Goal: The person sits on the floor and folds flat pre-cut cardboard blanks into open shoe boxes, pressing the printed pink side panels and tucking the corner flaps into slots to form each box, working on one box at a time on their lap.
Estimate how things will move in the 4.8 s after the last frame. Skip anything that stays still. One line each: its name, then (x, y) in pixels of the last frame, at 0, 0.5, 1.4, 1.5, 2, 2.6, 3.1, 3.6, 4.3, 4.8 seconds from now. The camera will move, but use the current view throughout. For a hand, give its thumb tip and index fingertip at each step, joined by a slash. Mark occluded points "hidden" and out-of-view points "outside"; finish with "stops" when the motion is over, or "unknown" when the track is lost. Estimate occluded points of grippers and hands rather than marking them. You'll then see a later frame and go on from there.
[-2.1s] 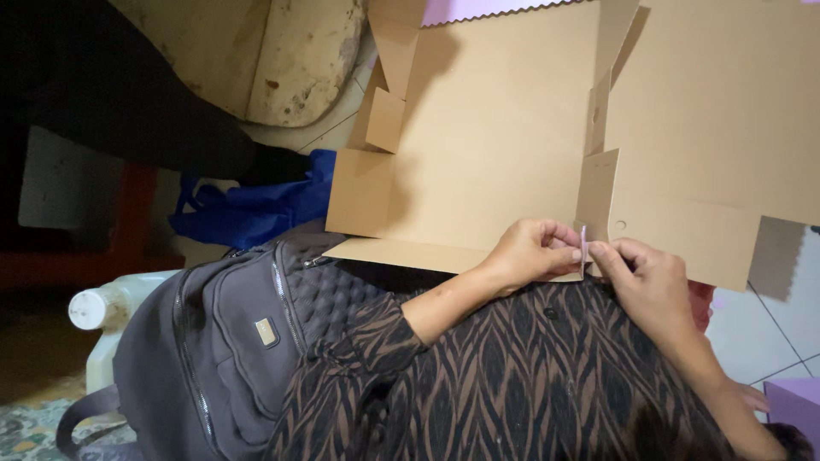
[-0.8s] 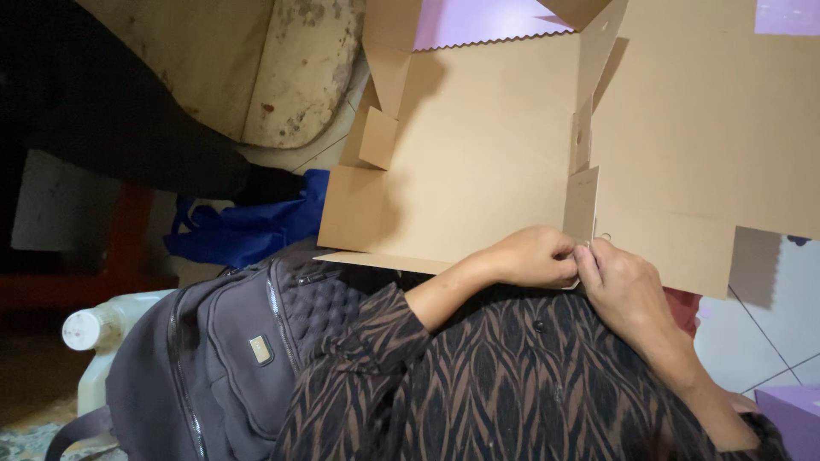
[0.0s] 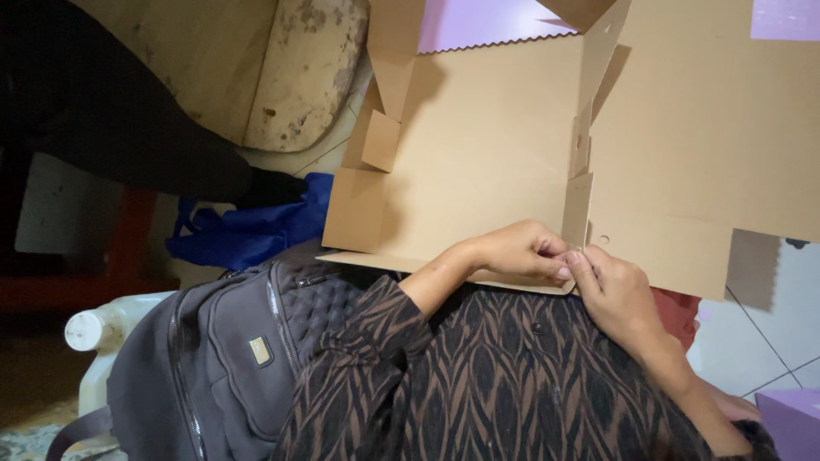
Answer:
pink and brown cardboard shoe box: (482, 160) (482, 160) (481, 163) (482, 166) (481, 174) (478, 179) (480, 180) (479, 183) (620, 202) (628, 176)
left hand: (566, 276)/(551, 276) (565, 277)/(542, 280) (563, 286)/(551, 294) (562, 289)/(549, 296) (561, 286)/(555, 280) (555, 289)/(547, 286) (558, 286)/(553, 282) (574, 310)/(558, 285) (475, 322)/(496, 310) (500, 314)/(508, 304)
right hand: (575, 257)/(576, 262) (574, 262)/(583, 275) (570, 267)/(568, 277) (569, 268)/(571, 282) (561, 283)/(568, 283) (559, 287)/(567, 296) (560, 283)/(571, 292) (618, 277)/(568, 284) (805, 284)/(804, 248) (783, 255)/(784, 229)

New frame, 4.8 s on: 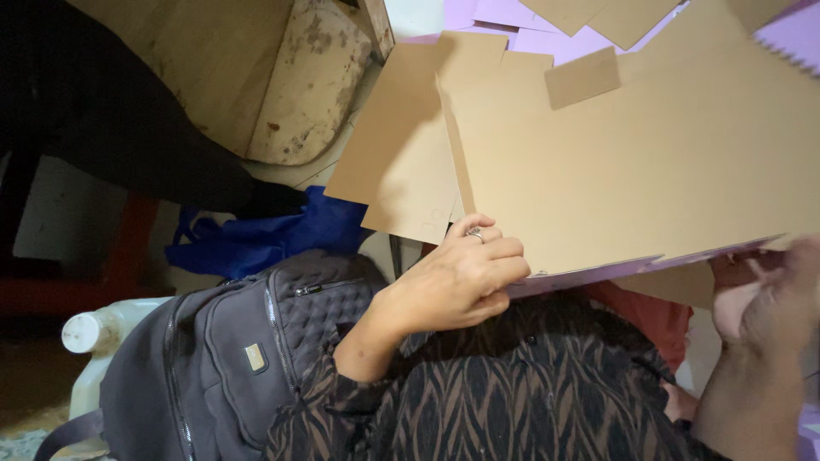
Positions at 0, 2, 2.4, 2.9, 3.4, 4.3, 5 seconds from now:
pink and brown cardboard shoe box: (628, 160) (521, 140) (555, 175) (553, 173) (557, 181) (554, 174) (517, 163)
left hand: (501, 294)/(510, 282) (526, 279)/(541, 264) (512, 291)/(520, 282) (540, 274)/(566, 254) (533, 279)/(571, 259) (552, 274)/(547, 237) (542, 243)/(545, 228)
right hand: (782, 241)/(782, 218) (630, 222)/(646, 199) (658, 233)/(671, 221) (611, 268)/(621, 237) (622, 253)/(659, 228) (608, 255)/(621, 242) (554, 267)/(568, 247)

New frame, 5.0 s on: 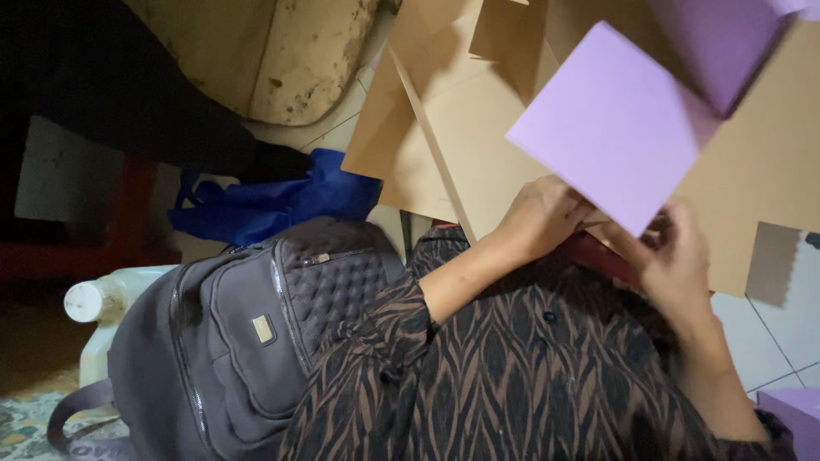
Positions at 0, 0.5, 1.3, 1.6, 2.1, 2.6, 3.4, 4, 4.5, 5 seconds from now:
pink and brown cardboard shoe box: (570, 109) (536, 109) (515, 130) (507, 129) (509, 130) (499, 131) (508, 124) (510, 125) (526, 124) (540, 123)
left hand: (593, 202)/(597, 185) (615, 161)/(606, 153) (586, 192)/(590, 177) (578, 184)/(582, 168) (575, 184)/(579, 168) (564, 184)/(566, 169) (576, 186)/(578, 169) (579, 196)/(581, 178) (618, 219)/(619, 198) (599, 202)/(596, 190)
right hand: (606, 229)/(622, 207) (607, 204)/(599, 203) (625, 220)/(616, 217) (619, 215)/(605, 212) (611, 219)/(603, 210) (607, 210)/(592, 209) (607, 220)/(601, 223) (608, 220)/(600, 220) (618, 230)/(617, 229) (604, 245)/(614, 231)

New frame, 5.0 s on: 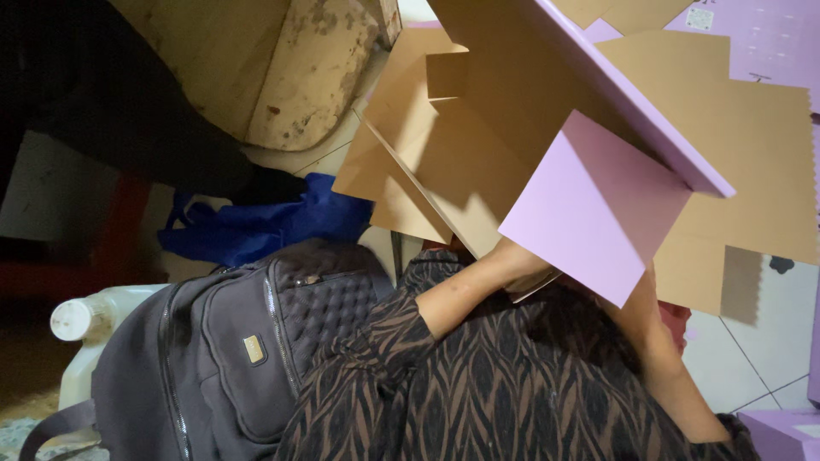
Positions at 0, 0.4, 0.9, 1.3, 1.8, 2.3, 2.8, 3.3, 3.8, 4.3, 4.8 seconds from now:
pink and brown cardboard shoe box: (525, 154) (526, 159) (528, 165) (528, 170) (528, 168) (519, 159) (511, 165) (506, 162) (599, 151) (555, 167) (570, 159)
left hand: (580, 226)/(578, 215) (594, 250)/(594, 230) (589, 265)/(590, 246) (580, 248)/(579, 234) (569, 295)/(571, 284) (566, 263)/(569, 256) (567, 258)/(569, 249) (560, 263)/(571, 251) (493, 292)/(514, 283) (448, 275)/(461, 256) (441, 258)/(454, 232)
right hand: (587, 267)/(595, 253) (586, 281)/(595, 269) (607, 303)/(616, 292) (609, 316)/(619, 306) (589, 325)/(598, 316) (581, 266)/(596, 256) (569, 258)/(581, 243) (577, 259)/(582, 244) (765, 262)/(805, 240) (738, 254)/(787, 215) (681, 229)/(709, 209)

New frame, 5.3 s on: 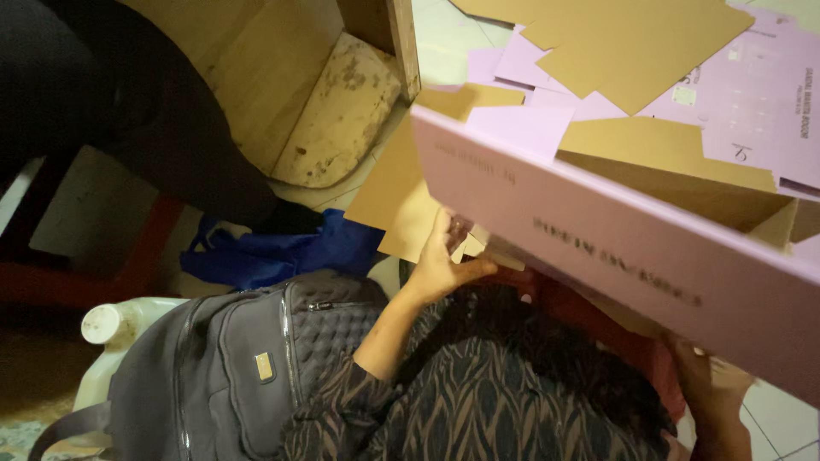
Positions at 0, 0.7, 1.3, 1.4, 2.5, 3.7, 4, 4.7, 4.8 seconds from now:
pink and brown cardboard shoe box: (621, 250) (607, 302) (594, 278) (591, 251) (556, 169) (558, 190) (563, 190) (577, 193) (573, 183)
left hand: (494, 267)/(472, 200) (470, 298)/(457, 274) (455, 272)/(445, 247) (464, 254)/(450, 223) (485, 218)/(485, 212) (539, 277)/(529, 267) (550, 278)/(549, 266) (553, 304)/(557, 287) (552, 304)/(561, 274)
right hand: (669, 328)/(691, 327) (671, 359)/(681, 321) (656, 362)/(680, 335) (653, 351)/(684, 336) (559, 302)/(544, 260) (613, 296)/(643, 292) (656, 282)/(683, 281) (631, 278)/(655, 267) (615, 285)/(629, 268)

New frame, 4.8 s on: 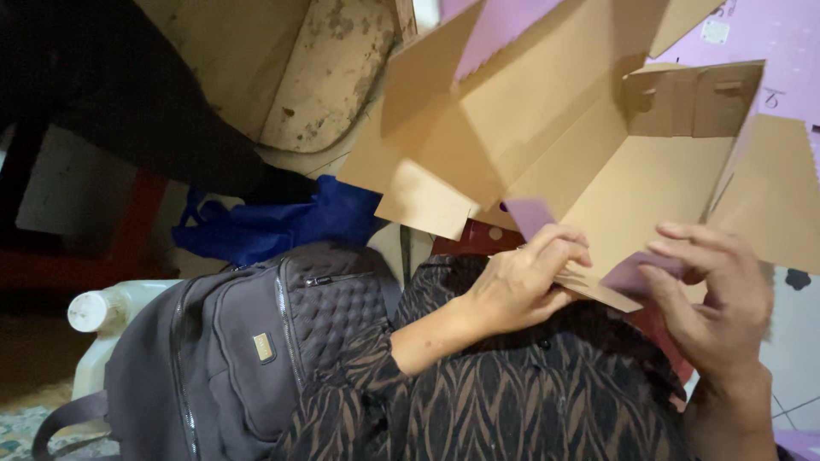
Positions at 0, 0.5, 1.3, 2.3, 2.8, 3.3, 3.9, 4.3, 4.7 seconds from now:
pink and brown cardboard shoe box: (602, 154) (537, 163) (547, 173) (552, 177) (558, 170) (531, 161) (558, 152) (548, 147) (540, 151)
left hand: (573, 290)/(586, 260) (580, 279)/(587, 249) (593, 266)/(592, 257) (604, 267)/(605, 258) (610, 264)/(612, 254) (623, 251)/(642, 246) (634, 252)/(634, 241) (626, 235)/(624, 232) (616, 230)/(615, 227)
right hand: (644, 268)/(663, 251) (630, 302)/(673, 229) (615, 287)/(649, 235) (623, 266)/(657, 250) (639, 270)/(666, 255) (645, 258)/(665, 244) (641, 251)/(648, 248) (672, 228)/(672, 236) (617, 244)/(612, 247)

